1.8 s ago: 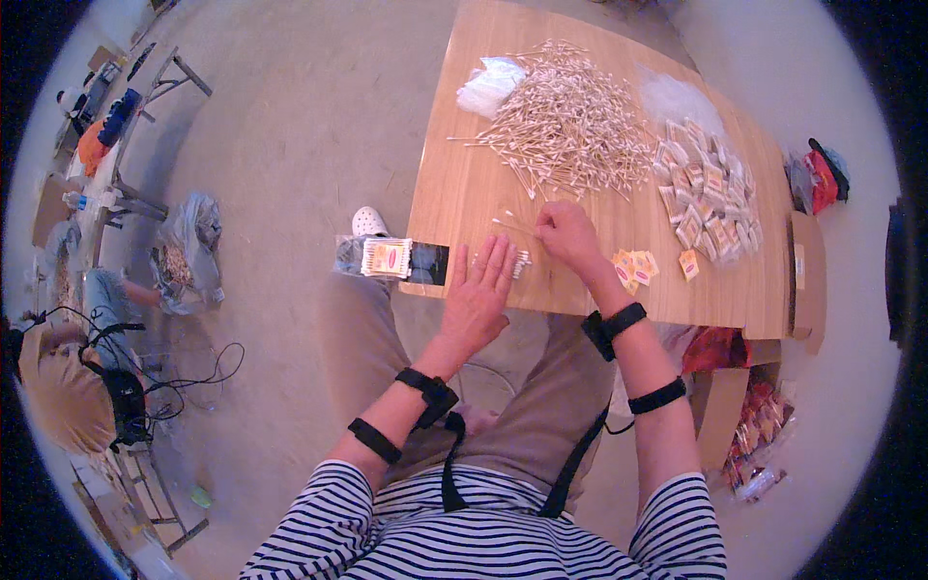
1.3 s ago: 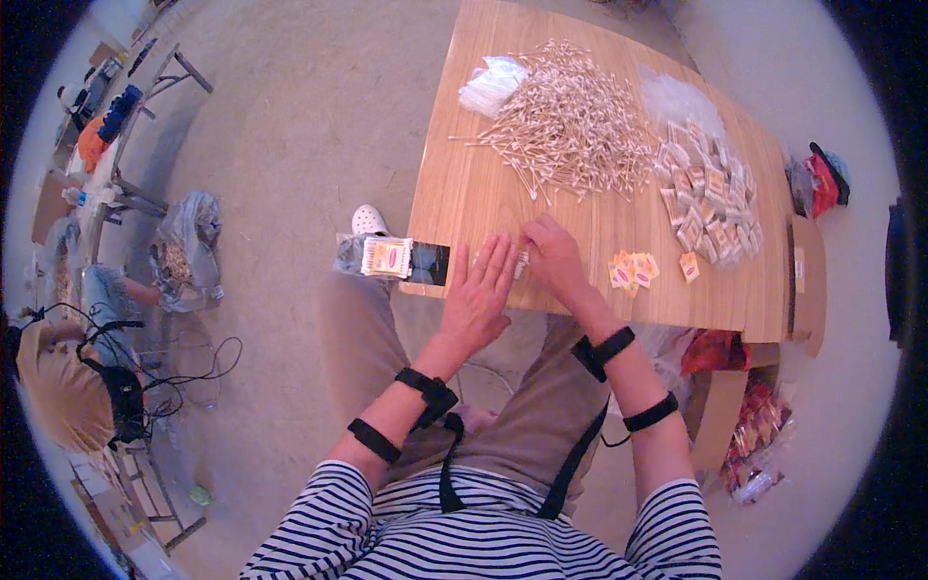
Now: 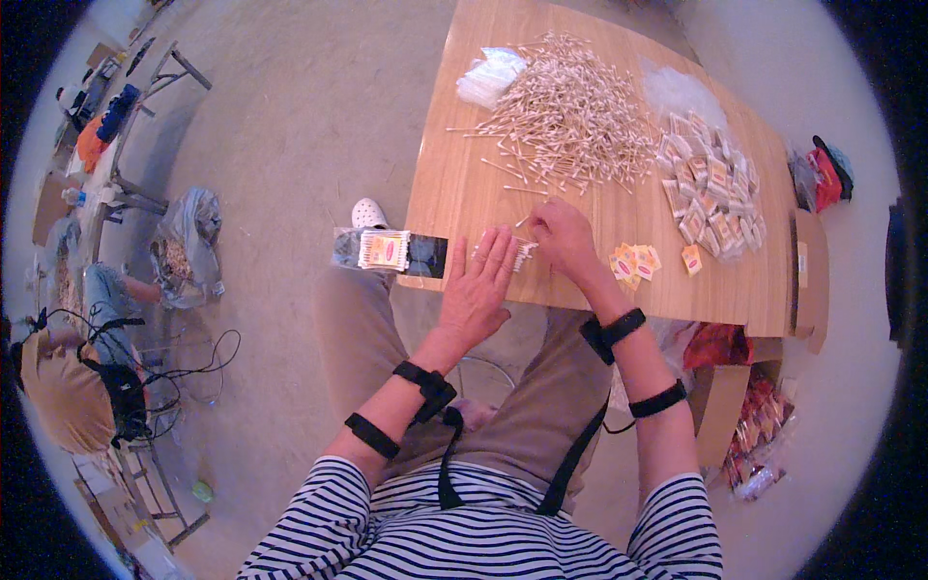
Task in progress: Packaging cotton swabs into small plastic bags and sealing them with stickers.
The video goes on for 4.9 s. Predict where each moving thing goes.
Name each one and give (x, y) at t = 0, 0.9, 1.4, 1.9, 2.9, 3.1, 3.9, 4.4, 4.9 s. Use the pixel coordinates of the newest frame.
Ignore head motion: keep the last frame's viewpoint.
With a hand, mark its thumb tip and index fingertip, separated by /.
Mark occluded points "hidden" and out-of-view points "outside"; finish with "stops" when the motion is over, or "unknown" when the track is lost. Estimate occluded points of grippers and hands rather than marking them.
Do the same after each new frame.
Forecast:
left hand: (501, 311)/(513, 240) (492, 295)/(509, 244) (483, 297)/(493, 231) (489, 293)/(494, 232) (478, 327)/(477, 264) (480, 322)/(479, 260) (482, 313)/(475, 250) (483, 308)/(475, 246) (484, 307)/(477, 241)
right hand: (538, 224)/(535, 222) (508, 302)/(519, 240) (507, 292)/(518, 233) (501, 285)/(508, 230) stops

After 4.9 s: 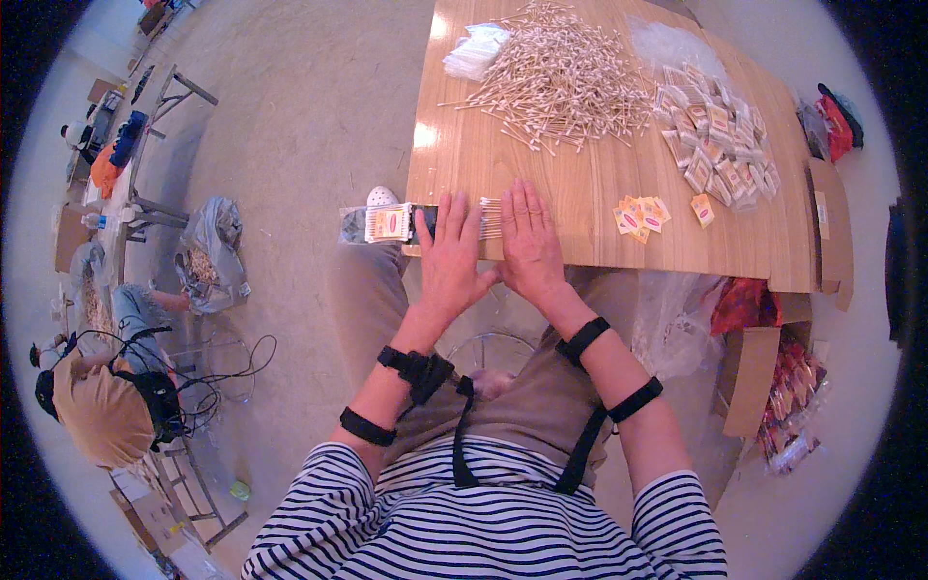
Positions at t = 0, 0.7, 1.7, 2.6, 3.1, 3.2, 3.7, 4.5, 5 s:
row of cotton swabs: (494, 217) (495, 218) (492, 221) (508, 222) (503, 223) (502, 223) (498, 224) (434, 225) (424, 222)
left hand: (493, 274)/(477, 209) (493, 270)/(484, 202) (491, 279)/(478, 205) (495, 277)/(489, 204) (495, 269)/(490, 204) (496, 271)/(485, 208) (381, 231)/(392, 241) (384, 214)/(392, 215) (383, 209)/(386, 212)
right hand: (505, 253)/(510, 191) (505, 252)/(510, 192) (507, 261)/(499, 203) (514, 268)/(528, 201) (503, 259)/(501, 201) (509, 263)/(503, 206) (495, 275)/(507, 205) (432, 276)/(442, 205) (416, 260)/(430, 198)

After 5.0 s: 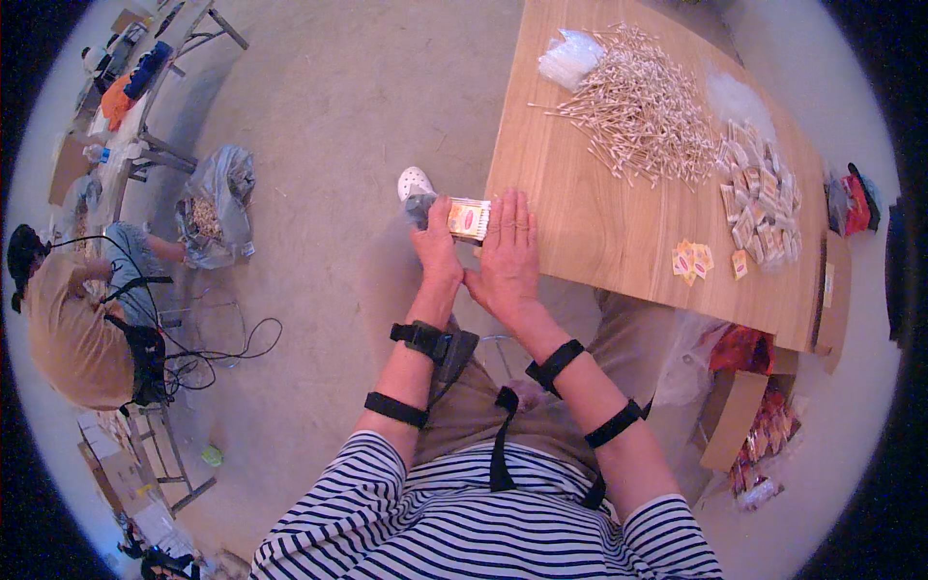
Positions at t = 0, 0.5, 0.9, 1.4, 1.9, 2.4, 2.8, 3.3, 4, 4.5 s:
row of cotton swabs: (489, 222) (498, 224) (494, 223) (489, 221) (485, 219) (480, 222) (475, 222) (476, 222) (469, 221) (469, 219)
right hand: (470, 258)/(501, 199) (497, 277)/(539, 208) unknown

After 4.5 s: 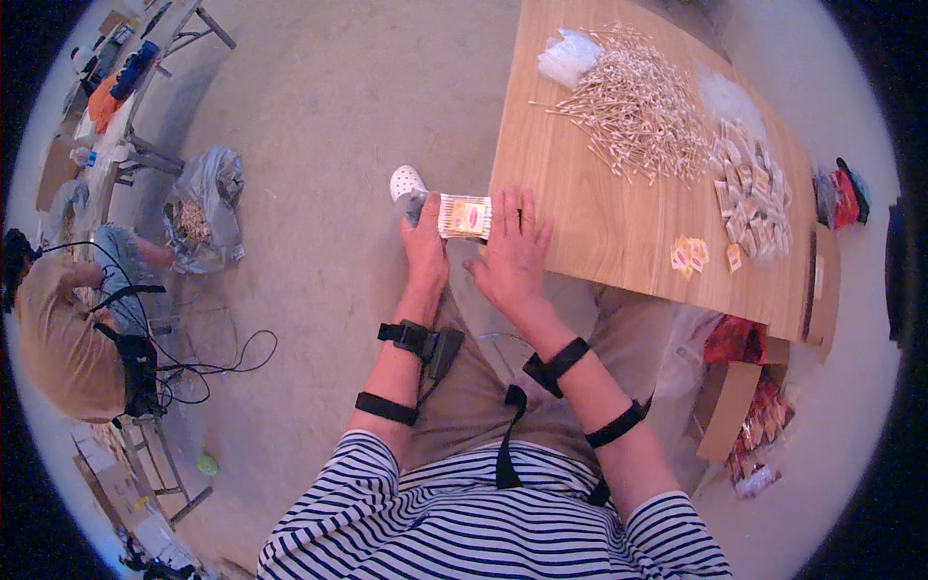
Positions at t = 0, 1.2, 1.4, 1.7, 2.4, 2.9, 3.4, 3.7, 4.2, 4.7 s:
left hand: (432, 194)/(433, 195) (429, 191)/(432, 194) (427, 194)/(429, 194) (432, 196)/(433, 199) (428, 194)/(432, 197) (413, 201)/(413, 199) (482, 197)/(461, 171) (546, 151)/(540, 114) (531, 213)/(527, 169) (535, 127)/(540, 110)
right hand: (474, 264)/(502, 194) (479, 262)/(500, 192) (478, 261)/(499, 190) (483, 270)/(501, 209) (488, 257)/(499, 200) (486, 264)/(507, 195) (557, 201)/(587, 163) (559, 224)/(589, 183) (572, 196)/(602, 165) (560, 217)/(558, 199)

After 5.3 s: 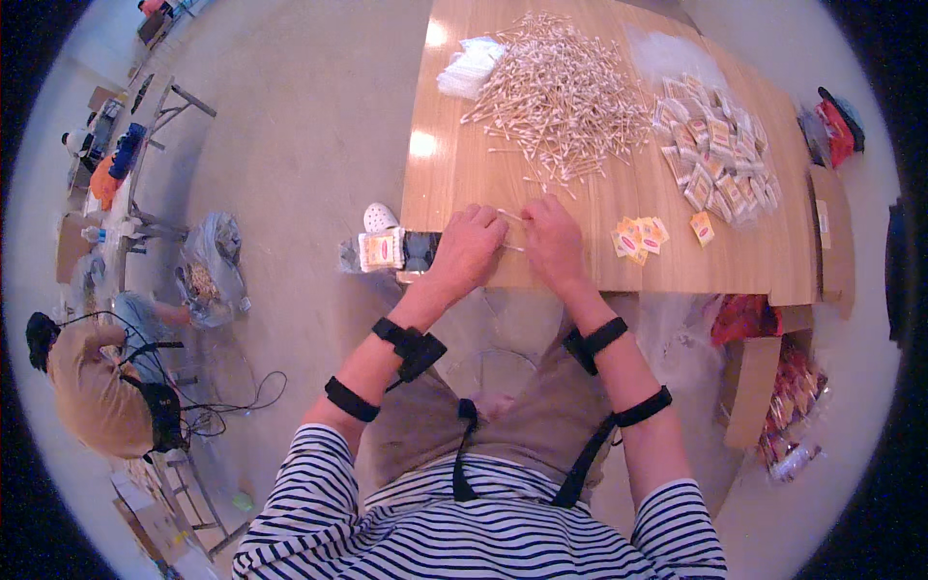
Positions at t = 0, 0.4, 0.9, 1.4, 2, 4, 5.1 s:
few cotton swabs: hidden hidden hidden (533, 181) (529, 203) hidden hidden
left hand: (495, 243)/(498, 236) (503, 255)/(500, 230) (524, 303)/(520, 229) stops
right hand: (531, 224)/(529, 221) (522, 245)/(521, 239) (564, 186)/(566, 185) (545, 193)/(550, 192) (548, 204)/(548, 202) (560, 222)/(557, 211) (574, 196)/(576, 193)

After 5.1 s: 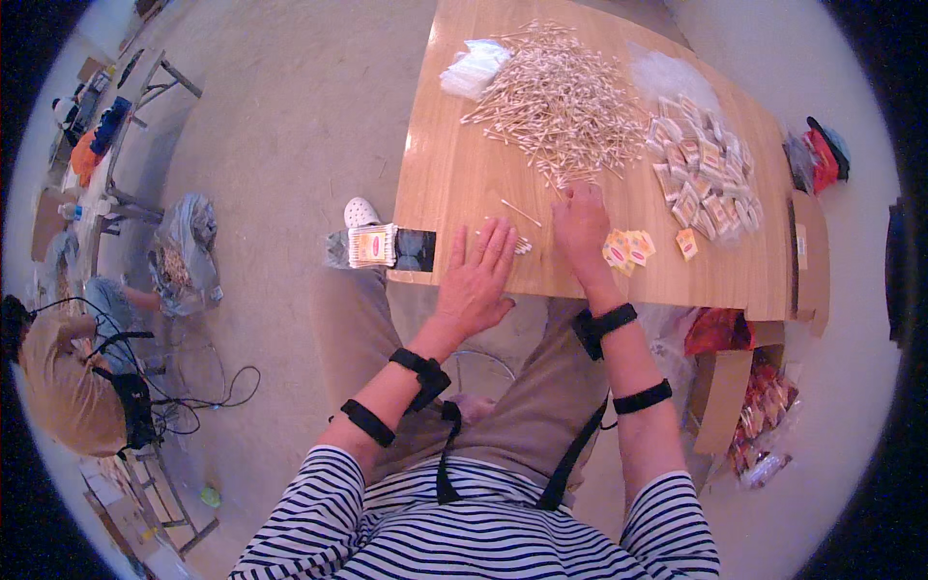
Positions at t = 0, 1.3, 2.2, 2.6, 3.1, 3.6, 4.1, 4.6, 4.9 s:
right hand: (564, 204)/(565, 201) (543, 208)/(553, 208) (552, 161)/(556, 162) (579, 172)/(575, 168) (536, 209)/(536, 204) (524, 214)/(524, 213) (561, 179)/(565, 179) (534, 170)/(531, 169) (538, 182)/(536, 178)

